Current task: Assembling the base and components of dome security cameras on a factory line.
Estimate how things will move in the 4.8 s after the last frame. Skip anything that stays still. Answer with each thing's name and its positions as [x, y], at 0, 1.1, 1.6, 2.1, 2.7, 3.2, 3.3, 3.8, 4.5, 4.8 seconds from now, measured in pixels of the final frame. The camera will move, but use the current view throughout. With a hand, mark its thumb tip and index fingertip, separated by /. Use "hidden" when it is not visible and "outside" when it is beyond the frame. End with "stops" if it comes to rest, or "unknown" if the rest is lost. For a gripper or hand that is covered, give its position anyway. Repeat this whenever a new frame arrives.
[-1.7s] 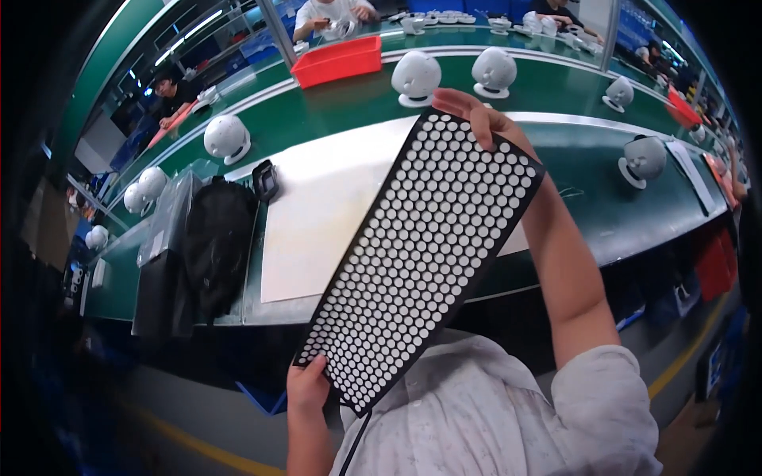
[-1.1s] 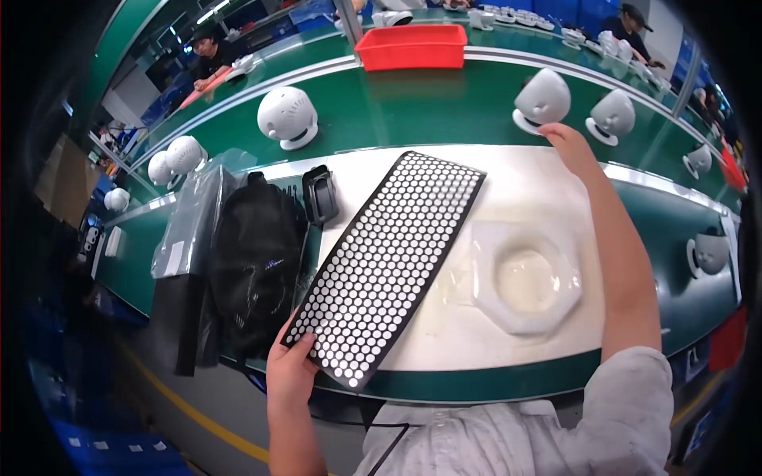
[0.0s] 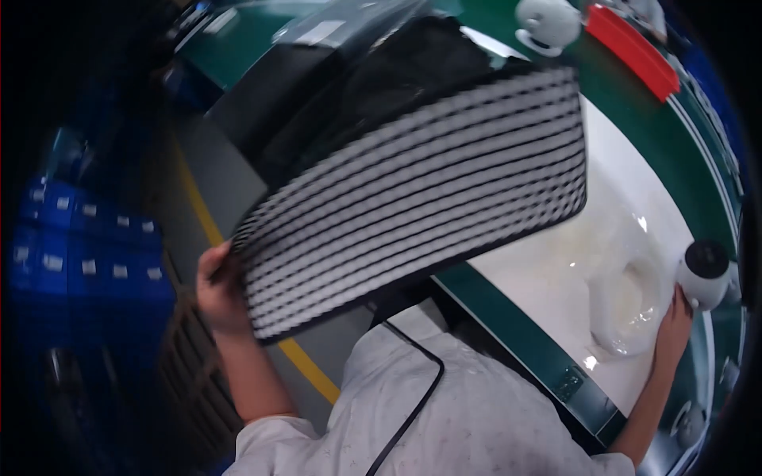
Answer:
black sheet with white dots: [417, 202] [313, 213] hidden hidden hidden hidden hidden hidden hidden hidden
black adhesive pad sheet: [272, 95] [272, 95] [272, 95] [271, 88] [214, 106] hidden hidden [683, 411] [575, 308] [577, 314]
white dome camera: [704, 275] [706, 269] [703, 269] [703, 269] [698, 272] [703, 335] stops
left hand: [225, 269]/[223, 252] [252, 206]/[236, 202] [225, 115]/[211, 101] [240, 109]/[215, 79] [108, 167]/[111, 157] unknown
right hand: [673, 301]/[678, 284] [681, 299]/[683, 281] [677, 301]/[681, 283] [673, 299]/[678, 283] [669, 301]/[675, 286] [655, 364]/[665, 354] [632, 395]/[662, 372] unknown

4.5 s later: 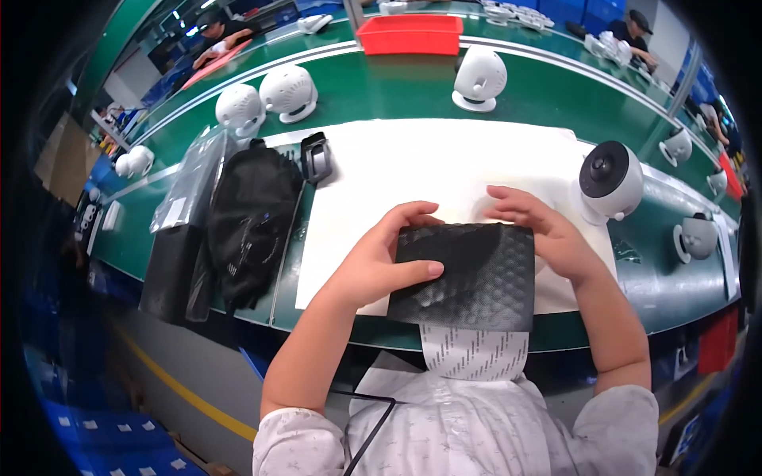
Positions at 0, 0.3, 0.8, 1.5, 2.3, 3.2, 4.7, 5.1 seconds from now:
black adhesive pad sheet: [464, 276] [465, 284] [469, 276] [471, 286] [471, 314] [467, 329] [511, 325] [513, 340]
white dome camera: [479, 79] [479, 79] [479, 79] [479, 79] [555, 86] [532, 219] [530, 223] [525, 224]
left hand: [441, 272]/[435, 208] [444, 257]/[424, 205] [434, 258]/[427, 232] [450, 279]/[443, 246] [436, 304]/[435, 296] [445, 336]/[451, 327] [489, 316]/[500, 296] [488, 321]/[497, 307]
right hand: [520, 242]/[498, 206] [504, 301]/[508, 209] [512, 268]/[522, 225] [515, 269]/[535, 261] [536, 119]/[542, 110] [573, 303]/[580, 270] [576, 198]/[608, 122] [573, 243]/[570, 194]

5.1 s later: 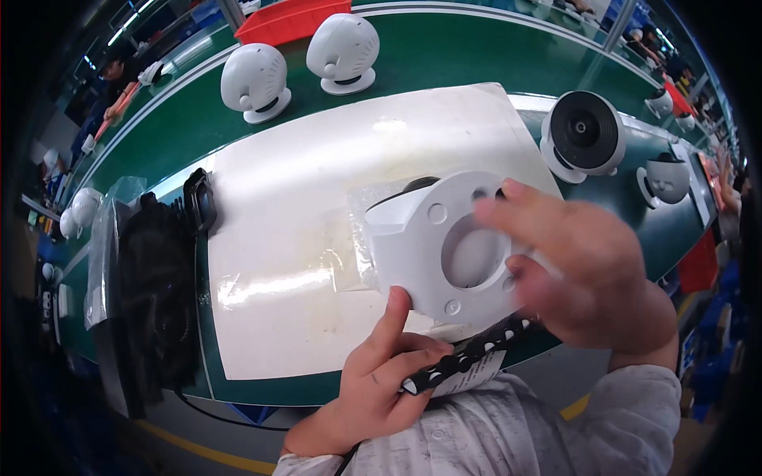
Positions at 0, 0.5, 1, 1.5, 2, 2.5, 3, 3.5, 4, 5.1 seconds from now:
black adhesive pad sheet: [470, 355] [481, 359] [471, 357] [467, 355] [474, 353] [474, 347] [471, 350] [466, 351] [479, 345] [452, 375]
white dome camera: [446, 248] [442, 251] [452, 249] [456, 247] [455, 246] [458, 246] [455, 247] [448, 248] [459, 246] [656, 176]
left hand: [427, 365]/[432, 353] [442, 371]/[444, 358] [438, 367]/[441, 353] [435, 362]/[443, 349] [417, 372]/[452, 344] [423, 361]/[449, 340] [419, 363]/[448, 339] [417, 370]/[449, 341] [421, 369]/[451, 342] [400, 387]/[406, 376]
right hand: [522, 268]/[509, 216] [477, 233]/[461, 121] [494, 299]/[502, 284] [484, 374]/[492, 306] [498, 358]/[514, 349] [523, 282]/[526, 273] [521, 308]/[529, 272] [490, 303]/[499, 288] [536, 229]/[569, 138] [622, 212]/[629, 186]

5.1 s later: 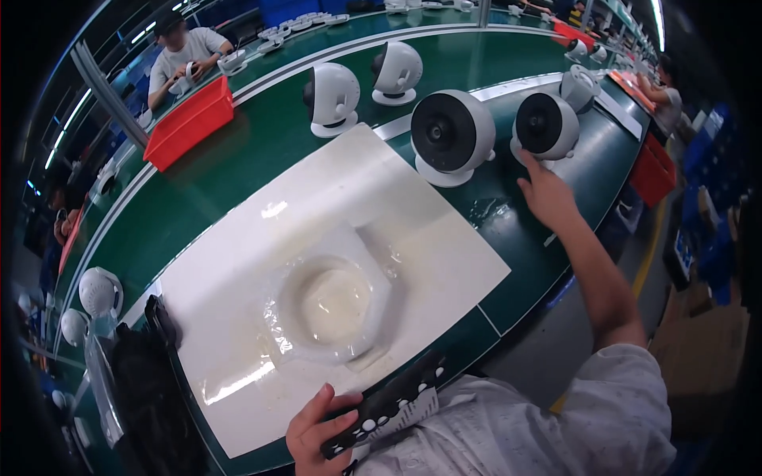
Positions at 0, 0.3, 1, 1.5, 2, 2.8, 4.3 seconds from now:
black adhesive pad sheet: [387, 407] [387, 405] [457, 376] hidden hidden [468, 364] [393, 388]
white dome camera: [580, 87] [580, 87] [580, 87] [620, 104] [608, 104] [577, 114] [577, 114]
left hand: [346, 429]/[342, 420] [340, 428]/[337, 413] [421, 401]/[403, 363] [454, 360]/[433, 344] [446, 362]/[427, 345] [439, 380]/[439, 363] [369, 402]/[355, 387]
right hand: [525, 182]/[522, 153] [546, 182]/[551, 157] [628, 153]/[641, 158] [600, 115]/[633, 108] [597, 118]/[625, 106] [596, 120]/[612, 108] [419, 368]/[414, 363]

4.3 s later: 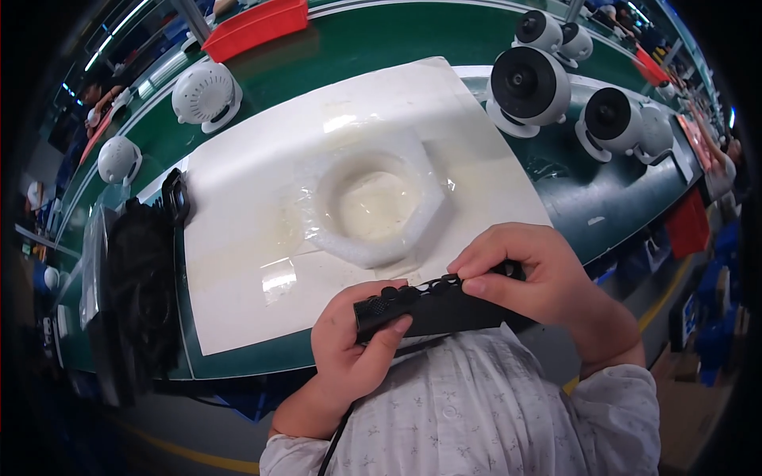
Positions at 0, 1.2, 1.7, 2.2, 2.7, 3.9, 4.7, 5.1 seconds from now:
black adhesive pad sheet: [438, 303] [412, 310] [440, 281] [446, 279] [445, 290] [435, 317] [386, 297] [365, 299]
white dome camera: [574, 44] [574, 44] [595, 19] [593, 57] [584, 70] stops
white dome camera: [538, 32] [538, 32] [538, 32] [538, 32] [570, 24] [512, 48] stops
white dome camera: [206, 95] [206, 95] [206, 95] [206, 95] [206, 95] [347, 42] [436, 61] [436, 61]
white dome camera: [119, 159] [119, 159] [119, 159] [119, 159] [119, 159] [119, 159] [210, 84] [211, 74]
left hand: [402, 318]/[394, 294] [379, 324]/[372, 312] [417, 296]/[413, 295] [421, 291]/[419, 288] [420, 310]/[412, 296] [404, 353]/[391, 343] [351, 320]/[344, 308] [337, 318]/[327, 307]
right hand: [475, 287]/[472, 278] [577, 38]/[595, 47] [593, 45]/[609, 51] [611, 74]/[599, 73] [569, 44]/[574, 35] [372, 52]/[339, 12] [217, 147]/[225, 126] [229, 76]/[227, 77]

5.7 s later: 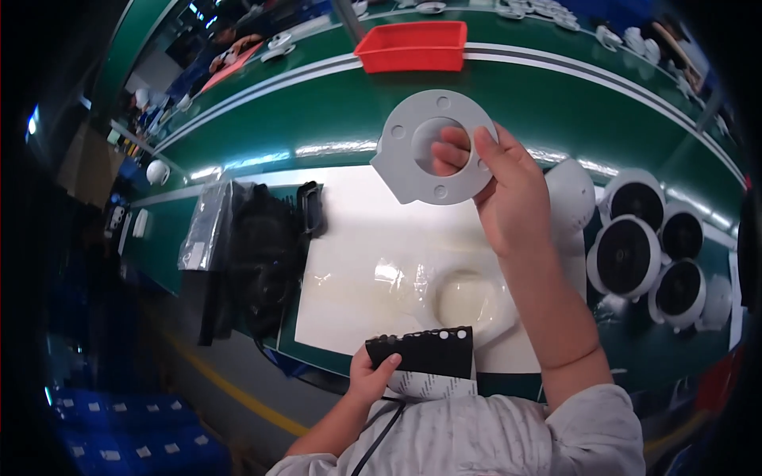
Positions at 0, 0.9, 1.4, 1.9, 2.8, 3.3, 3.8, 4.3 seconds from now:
black adhesive pad sheet: [425, 355] [401, 394] [381, 398] [416, 422] [417, 419] [393, 403] [396, 394] [418, 411]
white dome camera: [436, 148] [466, 311] stops
left hand: [397, 357]/[396, 348] [373, 387]/[375, 381] [356, 391]/[352, 385] [394, 419]/[395, 415] [392, 422]/[389, 413] [370, 411]/[362, 402] [374, 400]/[366, 398] [392, 402]/[402, 400]
right hand: [485, 131]/[460, 117] [523, 331]/[514, 304] [416, 414]/[428, 390] [470, 427]/[471, 401] [471, 424]/[478, 410] [449, 413]/[447, 404] [463, 438]/[463, 433] [457, 412]/[451, 379]

